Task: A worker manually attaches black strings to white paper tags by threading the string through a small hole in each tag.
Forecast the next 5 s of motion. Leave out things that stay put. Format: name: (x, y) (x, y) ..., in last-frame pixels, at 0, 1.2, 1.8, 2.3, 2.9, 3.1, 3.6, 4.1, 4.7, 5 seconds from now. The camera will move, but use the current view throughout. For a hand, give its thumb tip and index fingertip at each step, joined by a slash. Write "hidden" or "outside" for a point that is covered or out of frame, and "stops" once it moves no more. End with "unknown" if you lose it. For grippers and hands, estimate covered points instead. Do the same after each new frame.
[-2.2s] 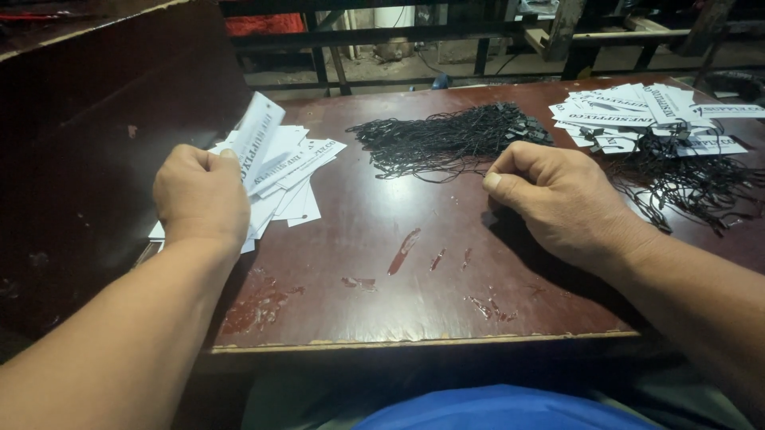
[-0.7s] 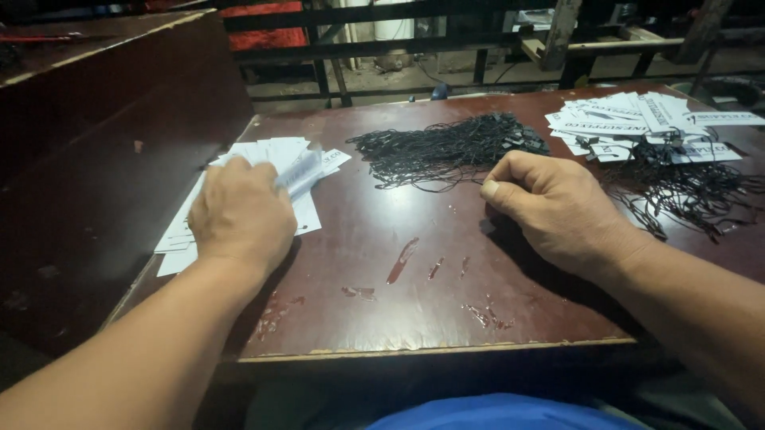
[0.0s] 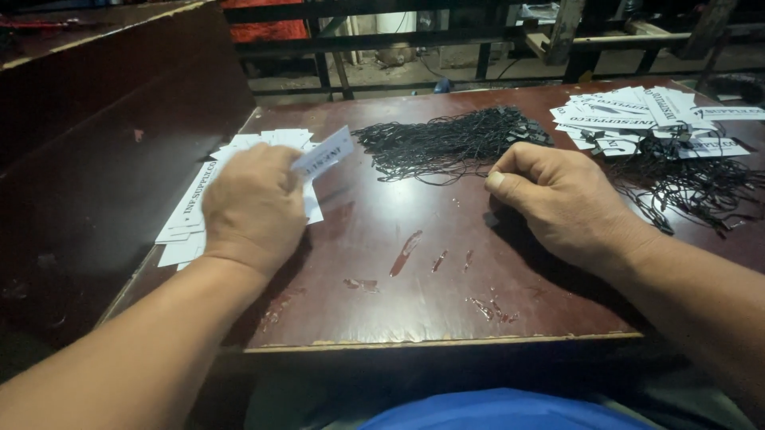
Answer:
white paper tag: (318, 158) (482, 201) (470, 234) (469, 232) (471, 232) (471, 233) (471, 231) (476, 234) (477, 229) (476, 227)
left hand: (293, 177)/(295, 168) (489, 225)/(489, 185) (495, 196)/(494, 173) (478, 189)/(488, 168) (489, 192)/(492, 172) (487, 197)/(489, 181) (486, 198)/(486, 183) (503, 201)/(496, 174) (505, 202)/(493, 178) (513, 205)/(500, 180)
right hand: (491, 169)/(484, 190) (497, 169)/(490, 185) (492, 175)/(484, 193) (495, 180)/(484, 191) (494, 180)/(483, 188) (496, 176)/(486, 186) (505, 167)/(493, 177) (503, 167)/(496, 175) (494, 180)/(484, 183) (495, 181)/(484, 188)

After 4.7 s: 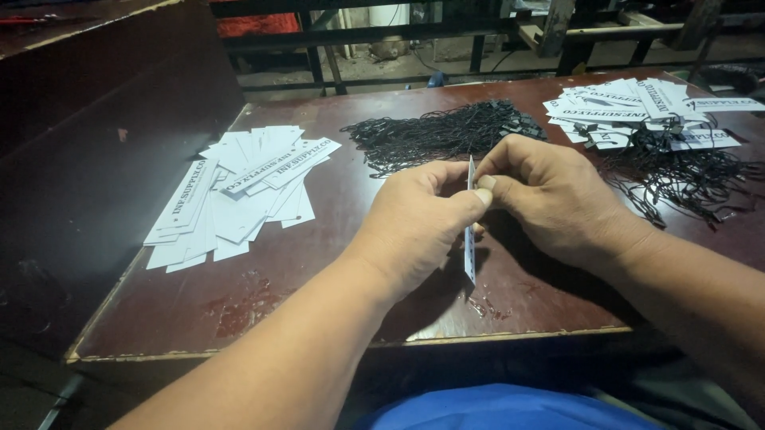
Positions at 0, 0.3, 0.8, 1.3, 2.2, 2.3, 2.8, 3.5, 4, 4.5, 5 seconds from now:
right hand: (486, 174)/(476, 178) (487, 175)/(477, 182) (487, 162)/(482, 175) (484, 175)/(479, 180) (477, 175)/(471, 183) (480, 176)/(473, 184) (475, 179)/(475, 185) stops

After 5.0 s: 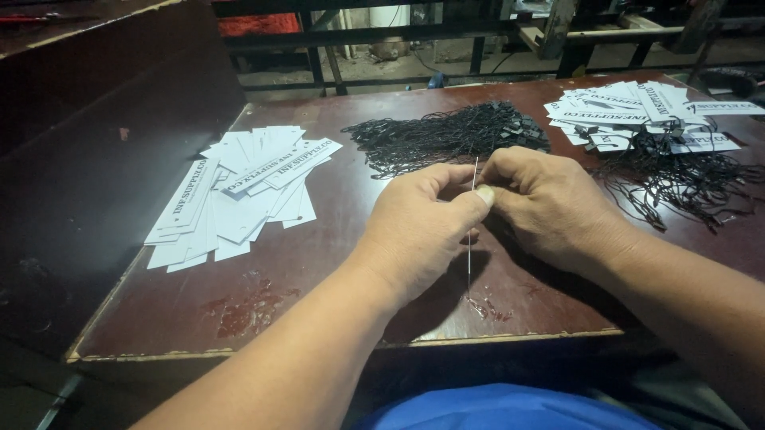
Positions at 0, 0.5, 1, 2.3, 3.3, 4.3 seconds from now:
left hand: (494, 199)/(483, 172) (494, 197)/(483, 172) (494, 193)/(482, 171) (497, 195)/(484, 173) (497, 192)/(484, 175) (479, 192)/(489, 177)
right hand: (475, 180)/(477, 190) (469, 184)/(472, 187) (472, 185)/(475, 191) (475, 185)/(477, 193) (467, 193)/(472, 194) (474, 215)/(472, 194)

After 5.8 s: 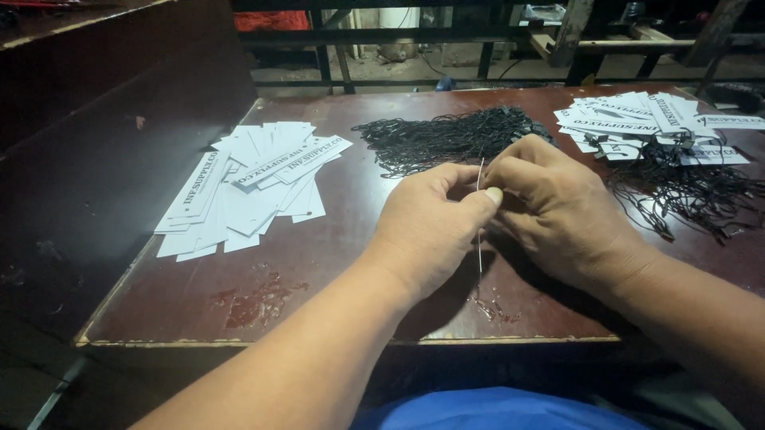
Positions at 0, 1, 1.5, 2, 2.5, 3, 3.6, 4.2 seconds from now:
left hand: (493, 194)/(502, 180) (500, 196)/(511, 175) (503, 201)/(519, 180) (500, 204)/(510, 178) (496, 197)/(512, 175) (494, 199)/(511, 179) stops
right hand: (478, 215)/(482, 194) (491, 197)/(491, 197) (499, 185)/(499, 192) (499, 189)/(501, 196) (494, 199)/(486, 195) (487, 201)/(462, 198) (483, 201)/(480, 219) (486, 204)/(466, 203)

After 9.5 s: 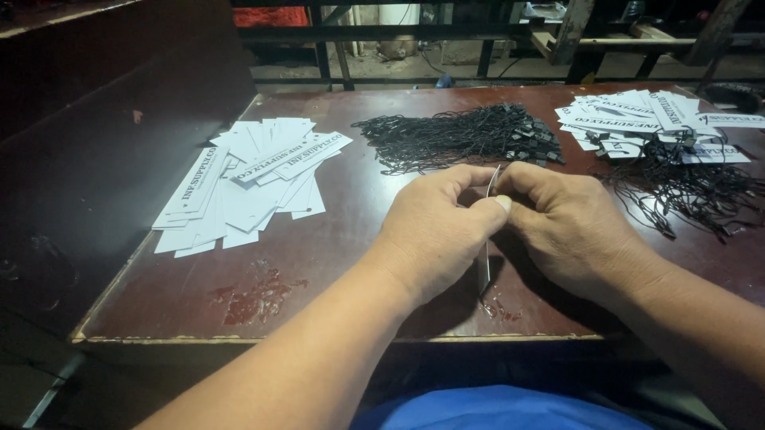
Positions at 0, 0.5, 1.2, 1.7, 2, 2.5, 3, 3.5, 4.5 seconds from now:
white paper tag: (485, 234) (486, 234) (487, 232) (471, 240) (470, 238) (471, 247) (472, 249) (499, 258) (513, 220)
black string with plastic seal: hidden hidden (507, 230) (501, 228) (497, 232) (494, 234) (496, 232) (487, 220) (469, 194)
left hand: (500, 205)/(515, 182) (503, 204)/(509, 180) (504, 205)/(518, 187) (495, 179)/(504, 204) (481, 183)/(490, 205) (481, 187)/(481, 204) (483, 188)/(477, 207) (475, 186)/(467, 210) (448, 178)/(455, 197)
right hand: (490, 202)/(493, 219) (497, 199)/(495, 211) (502, 190)/(497, 207) (497, 196)/(497, 211) (492, 202)/(493, 216) (490, 205)/(494, 219) (491, 197)/(494, 212) (494, 207)/(483, 213) (467, 238)/(465, 152)

